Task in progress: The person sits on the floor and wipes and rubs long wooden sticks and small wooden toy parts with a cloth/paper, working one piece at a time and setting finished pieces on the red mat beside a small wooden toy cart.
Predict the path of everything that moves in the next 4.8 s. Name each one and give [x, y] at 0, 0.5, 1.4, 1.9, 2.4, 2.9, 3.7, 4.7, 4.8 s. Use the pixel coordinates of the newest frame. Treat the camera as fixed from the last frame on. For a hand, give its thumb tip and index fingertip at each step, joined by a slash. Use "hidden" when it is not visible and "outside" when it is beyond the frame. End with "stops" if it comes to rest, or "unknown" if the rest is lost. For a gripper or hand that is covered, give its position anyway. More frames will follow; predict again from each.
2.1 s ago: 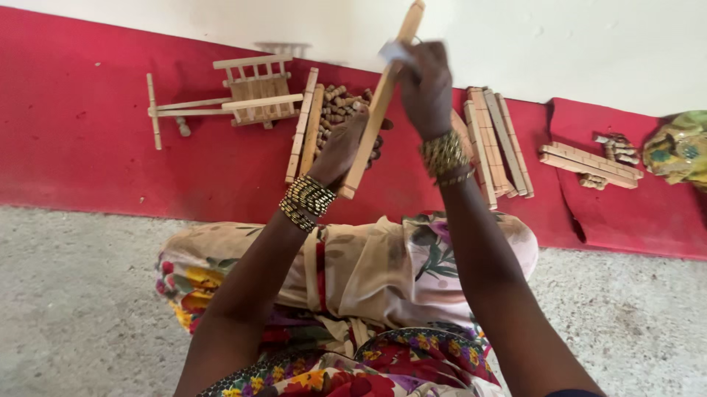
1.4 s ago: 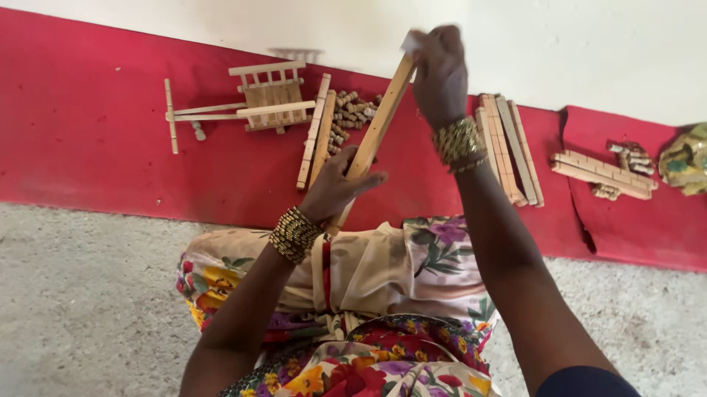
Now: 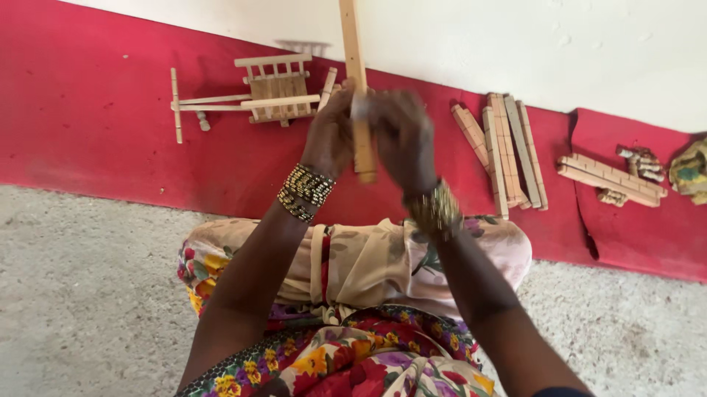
long wooden stick with a nail: [356, 79] [402, 76] [386, 90] [395, 111] [389, 81] [364, 47] [382, 67] [384, 57] [379, 46]
small grey cloth: [360, 108] [360, 176] [406, 51] outside [368, 119] [346, 95] [393, 28] [368, 88] [363, 123]
left hand: [345, 86]/[362, 87] [370, 95]/[393, 102] [379, 107]/[398, 116] [377, 141]/[384, 150] [350, 104]/[366, 133] [343, 79]/[364, 90] [358, 92]/[377, 106] [352, 97]/[374, 115] [341, 93]/[367, 111]
right hand: [380, 109]/[372, 111] [362, 178]/[358, 166] [404, 42]/[395, 42] outside [370, 128]/[361, 125] [366, 104]/[357, 98] [402, 34]/[395, 32] [381, 95]/[380, 93] [364, 124]/[363, 121]

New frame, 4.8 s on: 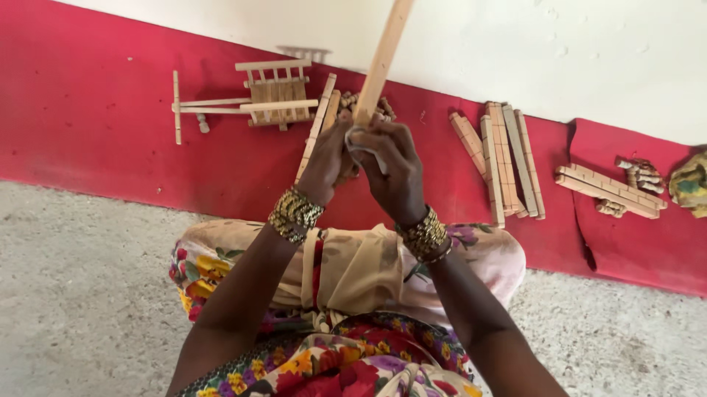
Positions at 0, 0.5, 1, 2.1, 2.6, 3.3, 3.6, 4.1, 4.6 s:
long wooden stick with a nail: [378, 75] [392, 96] [388, 90] [399, 84] [393, 88] [393, 93] [387, 73] [397, 85] [393, 81]
small grey cloth: [362, 143] [419, 47] [393, 78] [428, 32] [425, 56] [426, 58] [364, 132] [431, 35] [455, 16]
left hand: [343, 115]/[367, 131] [355, 126]/[379, 142] [366, 134]/[363, 131] [368, 153]/[358, 126] [369, 149]/[357, 123] [356, 128]/[373, 148] [328, 119]/[359, 140] [338, 128]/[361, 157] [361, 147]/[349, 140]
right hand: [363, 145]/[363, 142] [427, 35]/[421, 29] [406, 91]/[393, 83] [432, 36]/[426, 25] [423, 65]/[410, 43] [410, 71]/[409, 53] [353, 143]/[347, 136] [440, 36]/[439, 26] [467, 20]/[473, 6]

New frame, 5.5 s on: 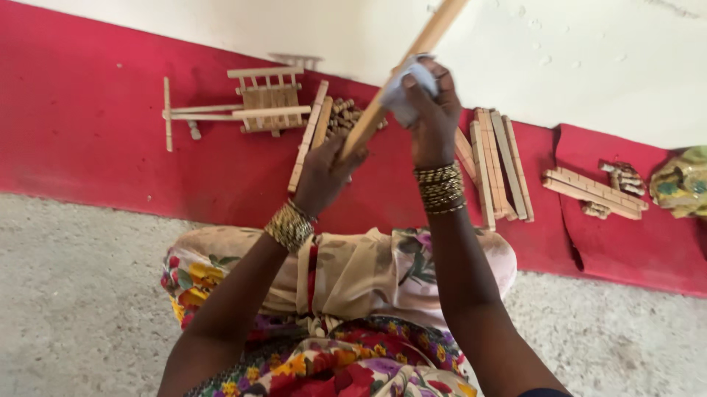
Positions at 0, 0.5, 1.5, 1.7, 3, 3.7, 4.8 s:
long wooden stick with a nail: [392, 86] [395, 66] [356, 105] [346, 102] [354, 88] [371, 90] [384, 109]
small grey cloth: [407, 90] [377, 103] [380, 95] [394, 104] [361, 167] [367, 115] [413, 67]
left hand: [365, 151]/[359, 146] [358, 122]/[370, 136] [357, 106]/[354, 94] [320, 108]/[314, 88] [340, 105]/[371, 101] [329, 124]/[365, 161] [350, 139]/[360, 151]
right hand: [414, 80]/[423, 65] [376, 110]/[386, 94] [382, 104]/[381, 84] [394, 112]/[392, 96] [354, 169]/[364, 150] [360, 148]/[353, 130] [426, 65]/[418, 44]

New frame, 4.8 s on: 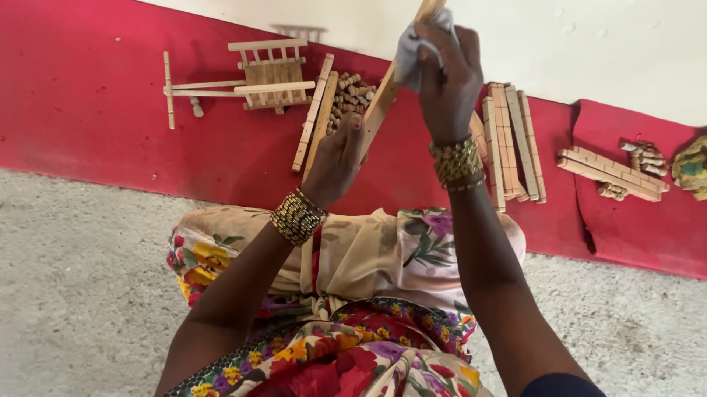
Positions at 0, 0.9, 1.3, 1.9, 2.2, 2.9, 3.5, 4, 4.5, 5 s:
long wooden stick with a nail: [387, 94] [401, 68] [338, 72] [315, 96] [311, 104] stops
small grey cloth: [418, 50] [437, 44] [360, 98] [378, 121] [457, 130] [465, 160] [434, 154] [403, 102] [385, 90] [395, 101]
pale grooved wooden stick: [495, 154] [495, 154] [495, 154] [495, 154] [495, 154] [492, 126] [437, 120] [369, 94] [360, 83] [336, 58]
left hand: [353, 124]/[364, 136] [372, 134]/[371, 131] [332, 101]/[335, 109] [325, 136]/[312, 114] [325, 144]/[310, 127] [346, 135]/[338, 129] [392, 132]/[385, 135] [359, 81]/[360, 80] [368, 66]/[376, 58] [314, 17]/[331, 29]
right hand: [431, 47]/[424, 25] [439, 43]/[454, 18] [361, 98]/[361, 93] [377, 113]/[377, 109] [443, 131]/[464, 121] [472, 133]/[506, 141] [423, 131]/[439, 139] [415, 100]/[408, 88] [389, 103]/[391, 63] [401, 107]/[406, 82]

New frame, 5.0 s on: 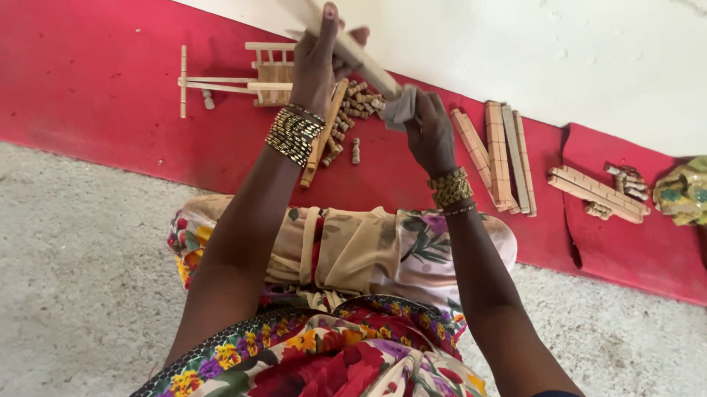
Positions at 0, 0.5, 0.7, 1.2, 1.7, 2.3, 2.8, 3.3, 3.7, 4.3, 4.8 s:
small grey cloth: [400, 107] [430, 89] [404, 86] [459, 20] [403, 80] [520, 21] [367, 129] [365, 133] [364, 137] [451, 25] [440, 42]
pale grooved wooden stick: [353, 52] [375, 73] [403, 73] [417, 97] [415, 91] [440, 88] [413, 86] [435, 93] [405, 74] [416, 82] [411, 79]
left hand: [331, 20]/[344, 35] [360, 63]/[380, 78] [382, 86]/[397, 96] [391, 103]/[403, 126] [387, 105]/[399, 121] [380, 119]/[403, 143] [376, 129]/[386, 134] [386, 126]/[398, 143] [368, 107]/[388, 113] [376, 107]/[395, 121] [390, 120]/[386, 112]
right hand: [406, 113]/[412, 89] [436, 91]/[440, 75] [400, 91]/[400, 83] [465, 17]/outside [414, 99]/[409, 86] [514, 11]/[511, 13] [375, 133]/[375, 121] unknown

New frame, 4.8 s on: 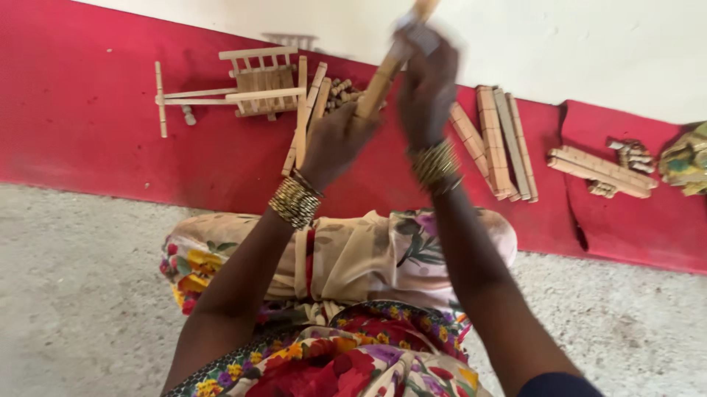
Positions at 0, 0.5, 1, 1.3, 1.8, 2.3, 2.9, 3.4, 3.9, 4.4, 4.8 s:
small grey cloth: [413, 35] [379, 103] [436, 55] [382, 78] [415, 48] [378, 90] [397, 99] [370, 99] [347, 95] [366, 100] [362, 136]
pale grooved wooden stick: [380, 84] [414, 74] [403, 85] [402, 68] [392, 63] [358, 47] [325, 64] [322, 68] [327, 65] [353, 64] [360, 95]
left hand: [370, 121]/[366, 112] [382, 140]/[373, 108] [355, 132]/[361, 104] [361, 125]/[351, 103] [377, 118]/[371, 95] outside outside outside/[241, 4] outside [331, 40]/[356, 28] [344, 54]/[380, 63]
right hand: [409, 55]/[400, 38] [393, 116]/[381, 104] [440, 60]/[430, 45] [388, 93]/[379, 74] [413, 53]/[407, 38] [371, 85]/[368, 67] [397, 107]/[398, 87] [380, 112]/[369, 97] [363, 110]/[341, 101] [366, 124]/[359, 108] [375, 138]/[375, 118]

